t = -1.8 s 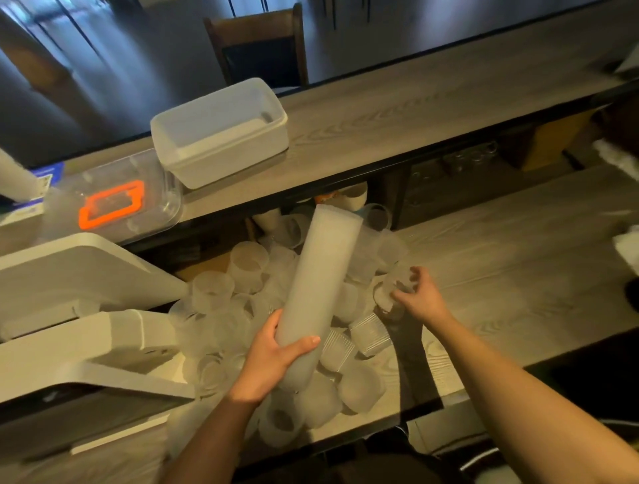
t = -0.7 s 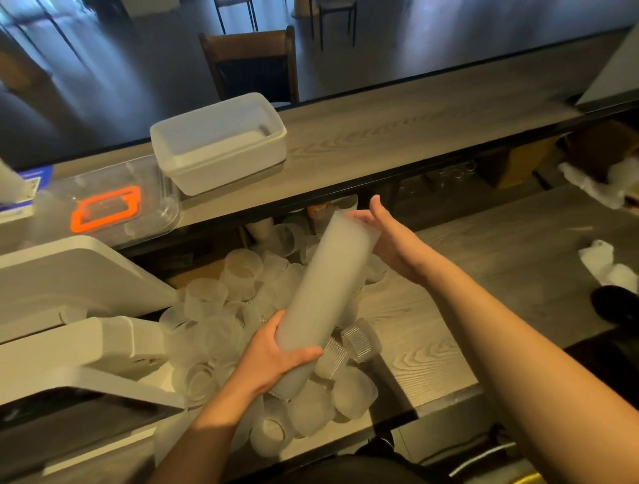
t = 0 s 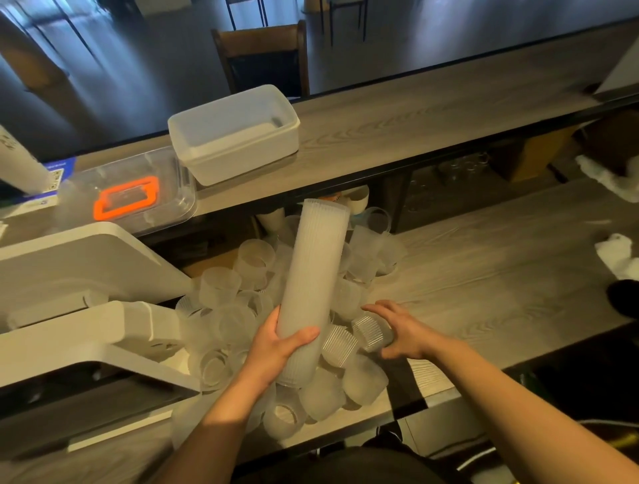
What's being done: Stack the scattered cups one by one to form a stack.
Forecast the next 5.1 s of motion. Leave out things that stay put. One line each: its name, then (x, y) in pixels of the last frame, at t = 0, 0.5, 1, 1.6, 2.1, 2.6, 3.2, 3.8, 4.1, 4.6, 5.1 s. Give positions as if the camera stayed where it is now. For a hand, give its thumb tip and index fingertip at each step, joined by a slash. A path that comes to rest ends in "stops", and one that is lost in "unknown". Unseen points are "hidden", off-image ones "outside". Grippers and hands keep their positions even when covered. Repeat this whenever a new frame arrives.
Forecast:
tall stack of translucent cups: (312, 291) (309, 298) (343, 291) (350, 286) (336, 288) (342, 296) (340, 305) (351, 299) (348, 301) (349, 206) (381, 39)
ribbed translucent plastic cup: (372, 331) (388, 303) (413, 207) (383, 218) hidden hidden hidden hidden hidden hidden hidden
ribbed translucent plastic cup: hidden (378, 335) (378, 335) (378, 335) (378, 335) (379, 335) (392, 305) (409, 219) (388, 238) hidden hidden
left hand: (317, 331)/(302, 306) (315, 335)/(297, 307) (334, 342)/(307, 302) (337, 346)/(308, 301) (329, 340)/(301, 301) (333, 349)/(306, 310) (331, 356)/(302, 316) (333, 352)/(306, 305) (331, 353)/(303, 306) (340, 252)/(323, 238) (367, 121)/(333, 107)
right hand: (379, 358)/(363, 307) (382, 317)/(387, 284) (420, 195)/(427, 180) (381, 209)/(371, 195) (392, 271)/(391, 257) (380, 361)/(377, 305) (384, 303)/(395, 282) (400, 207)/(398, 190) (386, 214)/(369, 211) (340, 239)/(341, 227) (366, 122)/(363, 112)

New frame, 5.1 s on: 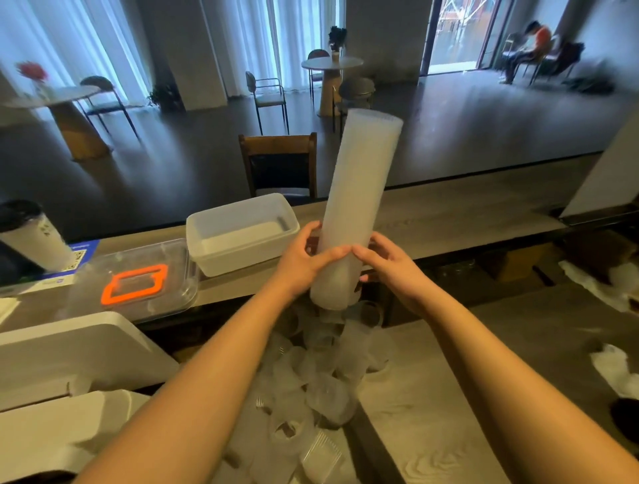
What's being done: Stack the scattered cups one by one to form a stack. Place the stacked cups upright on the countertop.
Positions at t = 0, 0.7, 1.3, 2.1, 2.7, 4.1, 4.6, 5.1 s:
tall stack of translucent cups: (355, 208) (342, 157) (344, 166) (336, 209) stops
short stack of translucent cups: hidden hidden hidden (289, 418) (288, 428) (294, 416) (293, 425) (297, 433)
ribbed translucent plastic cup: (323, 456) (323, 456) (323, 456) (323, 456) (320, 458) (342, 411) (333, 393) (311, 415)
left hand: (352, 244)/(326, 224) (344, 196)/(323, 174) (342, 208)/(318, 182) (306, 360)/(279, 316) (303, 458)/(278, 394) (314, 434)/(296, 388) (313, 444)/(303, 394) (318, 454)/(303, 402)
right hand: (351, 246)/(352, 232) (354, 194)/(352, 172) (357, 207)/(366, 187) (341, 358)/(351, 324) (324, 447)/(339, 417) (340, 411)/(353, 386) (324, 406)/(339, 364) (304, 416)/(306, 394)

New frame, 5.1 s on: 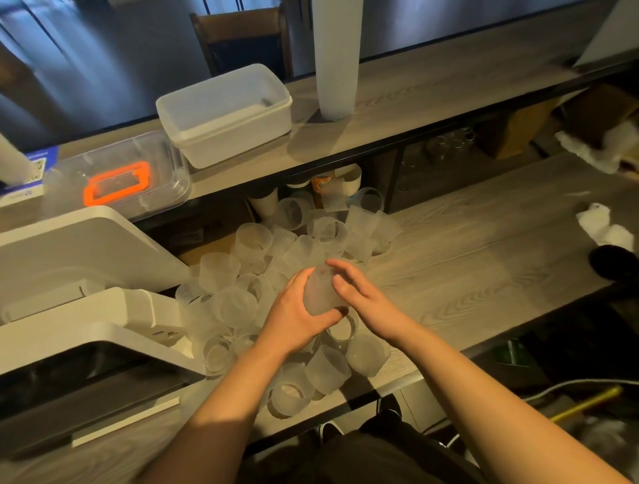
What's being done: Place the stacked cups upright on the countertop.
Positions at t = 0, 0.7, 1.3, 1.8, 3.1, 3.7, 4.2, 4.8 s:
short stack of translucent cups: (323, 290) (317, 310) (321, 316) (331, 312) (319, 311) (336, 318) (339, 316) (322, 306)
ribbed translucent plastic cup: (367, 353) (367, 353) (380, 293) (361, 294) hidden hidden hidden hidden
ribbed translucent plastic cup: hidden hidden (369, 355) (369, 355) (363, 350) (376, 290) (360, 299) hidden
left hand: (344, 308)/(322, 272) (335, 324)/(307, 294) (337, 335)/(314, 291) (350, 331)/(327, 284) (335, 327)/(305, 292) (350, 333)/(326, 291) (355, 335)/(335, 292) (335, 326)/(307, 289)
right hand: (328, 276)/(324, 263) (360, 366)/(367, 323) (374, 297)/(383, 268) (350, 302)/(355, 261) (364, 373)/(367, 323) (382, 289)/(380, 270) (361, 305)/(356, 278) (361, 308)/(370, 290)

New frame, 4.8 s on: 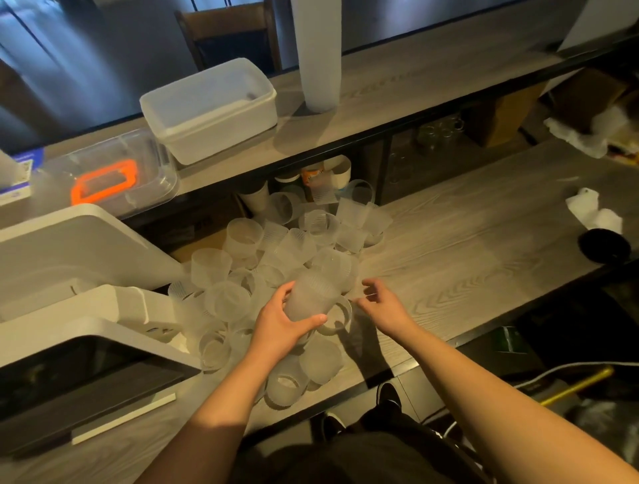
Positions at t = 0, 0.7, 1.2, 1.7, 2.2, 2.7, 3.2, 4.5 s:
short stack of translucent cups: (312, 296) (286, 303) (297, 302) (320, 291) (316, 285) (297, 283) (297, 280) (306, 261)
ribbed translucent plastic cup: (334, 315) (328, 313) (346, 296) (352, 261) (329, 263) hidden hidden hidden
ribbed translucent plastic cup: (336, 268) (336, 268) (336, 268) (336, 268) (336, 268) (336, 268) (332, 265) (348, 232)
left hand: (326, 315)/(298, 281) (301, 324)/(273, 292) (314, 317)/(287, 288) (342, 309)/(316, 274) (339, 304)/(312, 274) (316, 296)/(279, 277) (317, 288)/(279, 274) (324, 273)/(297, 248)
right hand: (352, 298)/(362, 280) (328, 332)/(333, 291) (346, 295)/(350, 280) (353, 261)/(343, 248) (314, 264)/(306, 257) (337, 274)/(347, 242) (331, 284)/(333, 247) (344, 236)/(340, 219)

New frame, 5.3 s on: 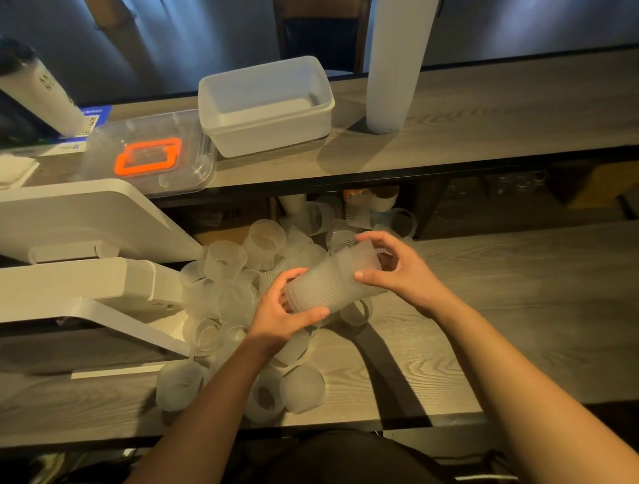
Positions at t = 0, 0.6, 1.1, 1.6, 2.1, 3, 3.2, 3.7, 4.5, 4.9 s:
short stack of translucent cups: (315, 290) (324, 296) (317, 295) (294, 294) (281, 296) (306, 290) (298, 290) (262, 288) (275, 290) (289, 297)
ribbed translucent plastic cup: (355, 310) (355, 310) (355, 310) (354, 309) (357, 317) (326, 262) (307, 266) hidden hidden hidden
left hand: (327, 313)/(311, 272) (338, 322)/(320, 280) (331, 319)/(308, 283) (308, 322)/(281, 282) (295, 320)/(272, 286) (318, 317)/(296, 271) (312, 314)/(287, 274) (275, 309)/(251, 278) (282, 316)/(261, 277) (296, 326)/(283, 278)
right hand: (354, 276)/(355, 239) (337, 283)/(343, 247) (336, 270)/(331, 257) (347, 328)/(370, 293) (350, 327)/(363, 294) (321, 269)/(329, 244) (312, 268)/(312, 255) (296, 272)/(318, 276) (323, 261)/(338, 243) (311, 278)/(326, 241)

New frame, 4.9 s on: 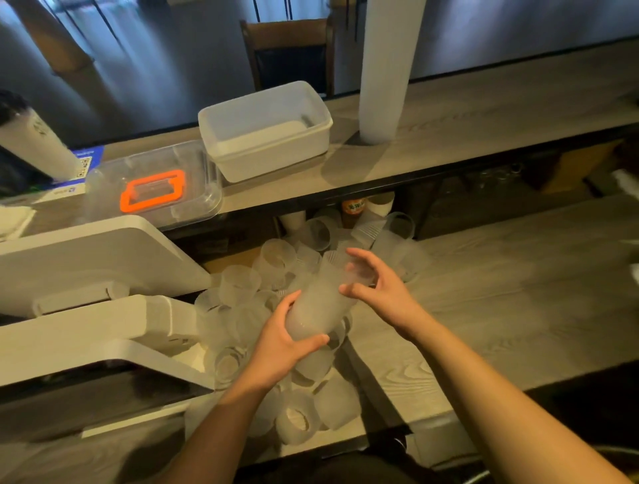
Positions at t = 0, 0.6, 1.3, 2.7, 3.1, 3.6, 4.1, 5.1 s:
short stack of translucent cups: (316, 309) (326, 297) (330, 280) (364, 292) (352, 288) (344, 290) (336, 294) (346, 288)
ribbed translucent plastic cup: hidden hidden hidden hidden hidden (387, 273) (383, 271) (407, 267)
left hand: (329, 337)/(307, 291) (344, 318)/(315, 281) (351, 301)/(317, 272) (381, 318)/(351, 277) (369, 312)/(335, 277) (359, 313)/(327, 280) (351, 316)/(320, 285) (362, 312)/(331, 277)
right hand: (337, 287)/(344, 249) (359, 256)/(365, 246) (377, 239)/(408, 233) (394, 257)/(382, 241) (391, 258)/(384, 254) (382, 265)/(406, 264) (374, 266)/(397, 264) (410, 258)/(411, 257)

